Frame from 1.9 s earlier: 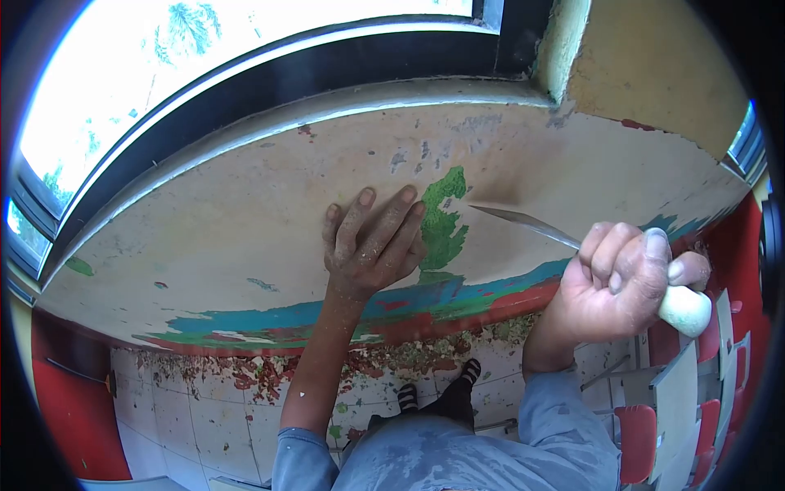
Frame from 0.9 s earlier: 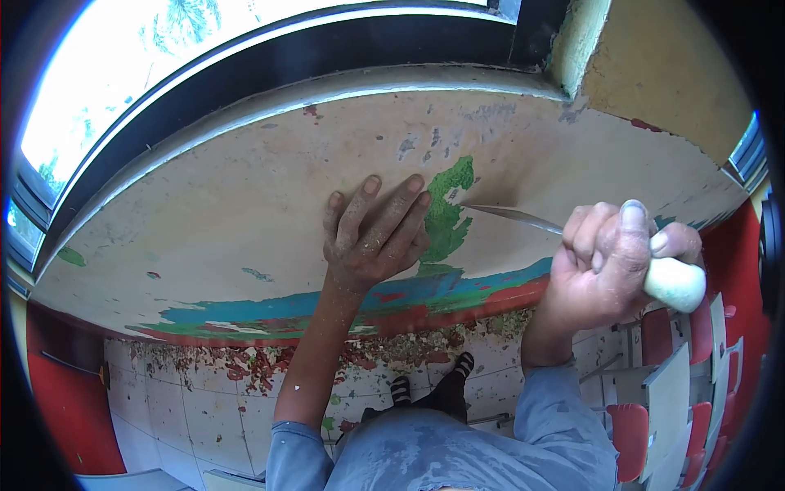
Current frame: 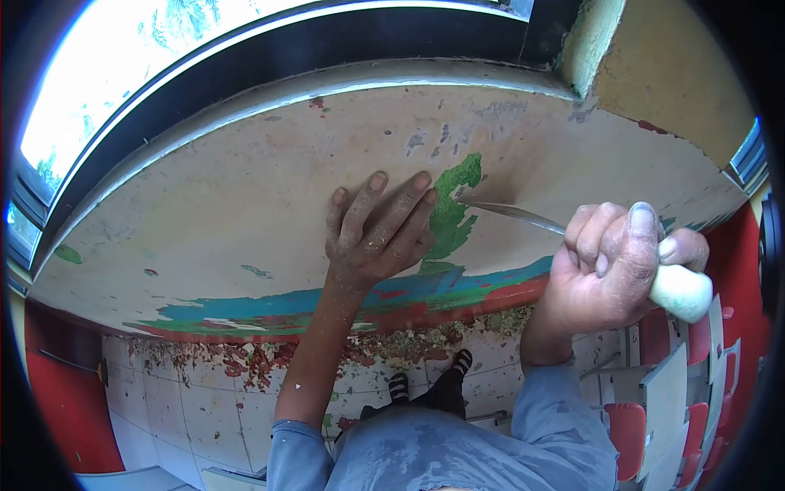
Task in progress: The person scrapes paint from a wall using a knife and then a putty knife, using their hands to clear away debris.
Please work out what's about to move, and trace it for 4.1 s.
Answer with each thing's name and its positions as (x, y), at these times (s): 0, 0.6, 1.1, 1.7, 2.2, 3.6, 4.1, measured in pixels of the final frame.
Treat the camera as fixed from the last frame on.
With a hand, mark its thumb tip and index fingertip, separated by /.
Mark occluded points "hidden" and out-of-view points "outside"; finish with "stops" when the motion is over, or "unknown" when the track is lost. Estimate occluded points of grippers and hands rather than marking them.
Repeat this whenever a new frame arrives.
metal putty knife with pale handle: (557, 228) (557, 228) (547, 225) (545, 225) (548, 329) (489, 348) (533, 299)
left hand: (415, 219)/(432, 194) (414, 221)/(430, 194) (413, 219)/(429, 196) (410, 220)/(428, 197) (431, 222)/(445, 184) (446, 324)/(448, 321) (504, 306)/(503, 288)
right hand: (647, 237)/(674, 256) (647, 226)/(674, 248) (630, 191)/(657, 211) (629, 202)/(661, 219) (566, 299)/(579, 306) (524, 372)/(522, 353) (556, 330)/(539, 311)

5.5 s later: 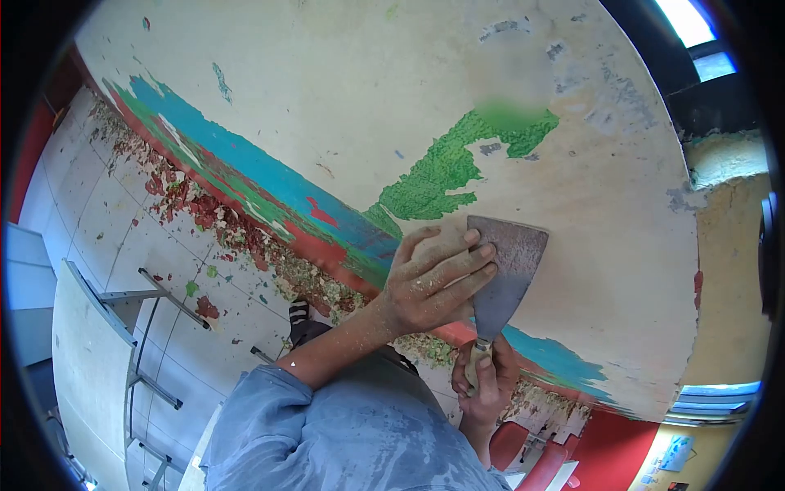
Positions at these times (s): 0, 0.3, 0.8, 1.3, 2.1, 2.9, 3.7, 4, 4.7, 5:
left hand: (473, 286)/(483, 265) (464, 270)/(479, 254) (466, 270)/(483, 257) (475, 297)/(492, 277) (481, 285)/(496, 260) (474, 295)/(495, 286) (479, 294)/(497, 282) (480, 289)/(495, 278) (482, 275)/(496, 261) (480, 284)/(496, 268)
right hand: (484, 357)/(484, 320) (482, 350)/(481, 314) (487, 352)/(477, 318) (484, 358)/(479, 326) (482, 355)/(478, 313) (484, 357)/(486, 321) (492, 363)/(481, 340) (489, 356)/(486, 320) stops

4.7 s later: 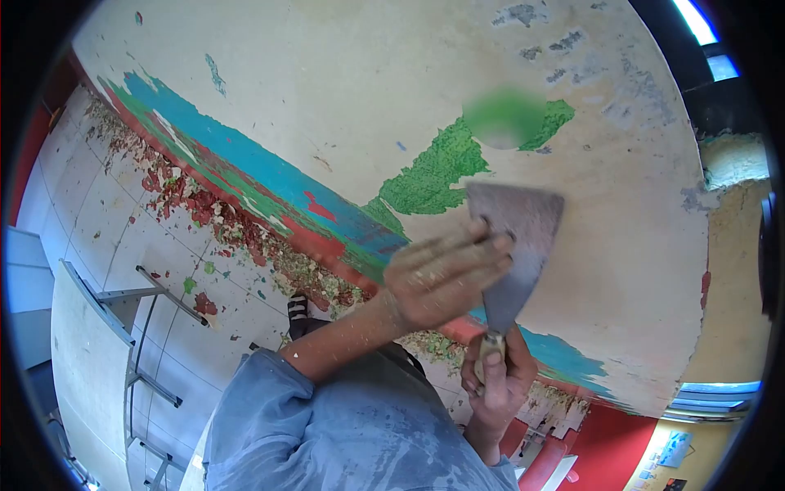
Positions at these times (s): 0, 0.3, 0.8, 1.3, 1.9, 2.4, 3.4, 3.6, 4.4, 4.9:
metal putty knife with pale handle: (507, 287) (513, 295) (495, 284) (476, 278) (471, 291) (463, 281) (422, 258) (428, 264) (442, 284) (454, 301)
left hand: (487, 273)/(503, 258) (485, 282)/(502, 266) (470, 275)/(487, 264) (452, 271)/(467, 262) (450, 274)/(461, 267) (437, 262)/(445, 254) (406, 243)/(410, 236) (407, 249)/(414, 242) (416, 264)/(429, 254) (434, 282)/(445, 277)
right hand: (495, 347)/(492, 309) (497, 355)/(492, 315) (479, 343)/(477, 310) (463, 338)/(462, 307) (457, 345)/(460, 317) (448, 334)/(455, 303) (427, 320)/(433, 289) (424, 316)/(432, 283) (426, 338)/(434, 310) (438, 351)/(436, 329)

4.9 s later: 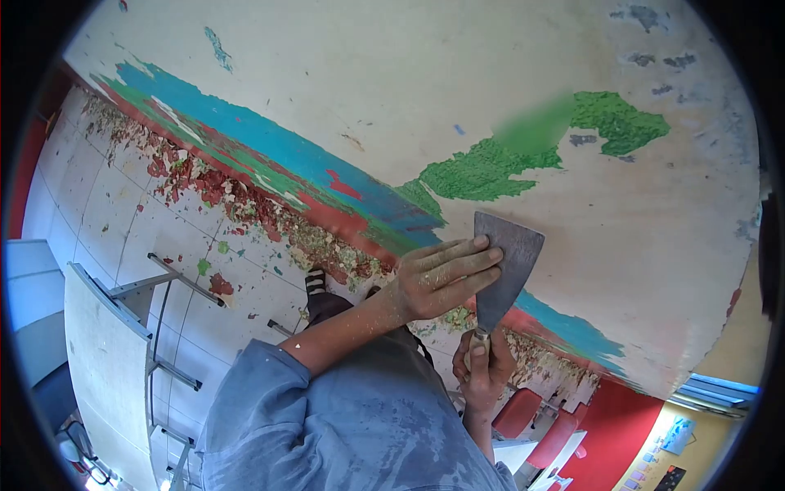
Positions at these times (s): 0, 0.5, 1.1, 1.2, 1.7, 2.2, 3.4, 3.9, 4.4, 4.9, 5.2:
metal putty knife with pale handle: (497, 292) (489, 263) (504, 278) (507, 282) (513, 292) (492, 226) (419, 351) (330, 347) (105, 246) (113, 94) (116, 57)
left hand: (477, 272)/(491, 269) (467, 257)/(483, 243) (479, 268)/(495, 253) (484, 269)/(500, 256) (489, 295)/(511, 277) (468, 218)/(473, 173) (376, 328)/(373, 280) (310, 323)/(310, 280) (84, 225)/(84, 196) unknown
right hand: (479, 342)/(475, 318) (475, 316)/(467, 292) (479, 338)/(472, 313) (480, 341)/(475, 316) (492, 346)/(486, 318) (474, 316)/(470, 275) (406, 390)/(420, 369) (340, 386)/(347, 365) (127, 283)/(128, 259) (92, 146)/(105, 130) (86, 103)/(101, 86)

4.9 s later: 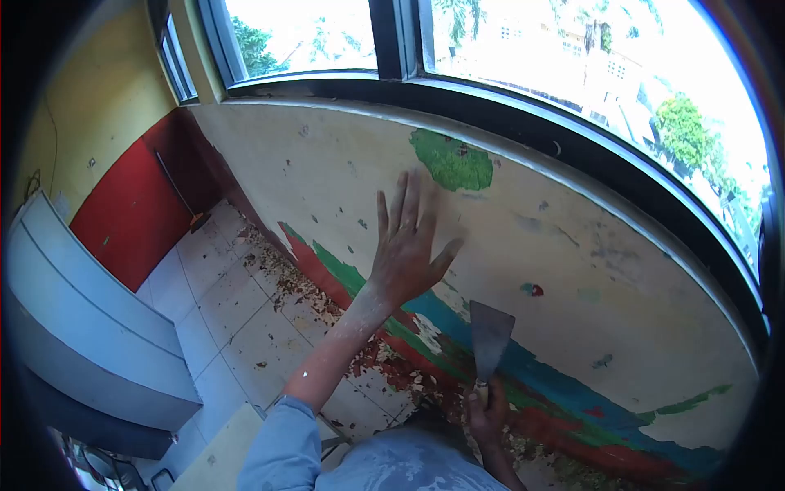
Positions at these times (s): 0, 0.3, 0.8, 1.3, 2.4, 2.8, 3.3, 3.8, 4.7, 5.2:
metal putty knife with pale handle: (487, 354) (494, 321) (459, 299) (421, 251) (451, 249) (450, 234) (443, 231) (428, 234) (450, 252) (453, 263)
left hand: (455, 240)/(431, 185) (471, 241)/(454, 189) (447, 214)/(452, 167) (403, 250)/(420, 235) (433, 232)/(446, 217) (429, 208)/(438, 203) (415, 208)/(432, 195) (411, 208)/(419, 198) (438, 225)/(444, 222) (445, 234)/(454, 227)
right hand: (470, 395)/(474, 380) (471, 358)/(477, 342) (421, 327)/(437, 313) (400, 290)/(417, 270) (422, 296)/(459, 277) (418, 281)/(457, 257) (417, 278)/(452, 256) (405, 278)/(441, 258) (424, 293)/(461, 277) (430, 300)/(466, 285)

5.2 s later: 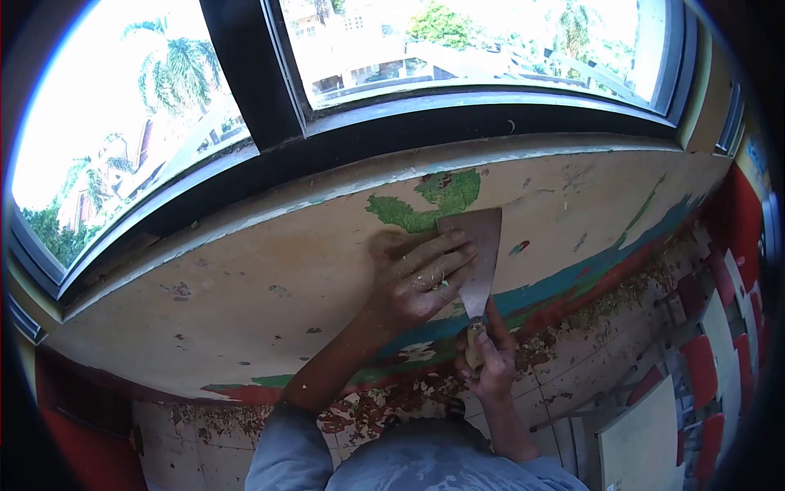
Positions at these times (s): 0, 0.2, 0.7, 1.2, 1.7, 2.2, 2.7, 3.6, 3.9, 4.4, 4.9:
metal putty knife with pale handle: (476, 288) (482, 279) (488, 267) (487, 270) (490, 285) (498, 285) (505, 275) (490, 284) (489, 280) (488, 283) (486, 269)
left hand: (455, 273)/(465, 260) (462, 269)/(474, 256) (460, 256)/(475, 245) (463, 263)/(476, 252) (471, 266)/(481, 265) (484, 266)/(495, 258) (489, 259)/(500, 253) (463, 273)/(480, 256) (466, 267)/(481, 254) (465, 272)/(477, 260) (462, 261)/(473, 250)
right hand: (479, 332)/(485, 293) (487, 325)/(491, 287) (494, 312)/(497, 275) (492, 316)/(494, 279) (492, 328)/(497, 294) (500, 327)/(504, 294) (506, 321)/(511, 285) (494, 331)/(498, 295) (494, 329)/(499, 293) (494, 331)/(498, 296) (491, 318)/(497, 279)

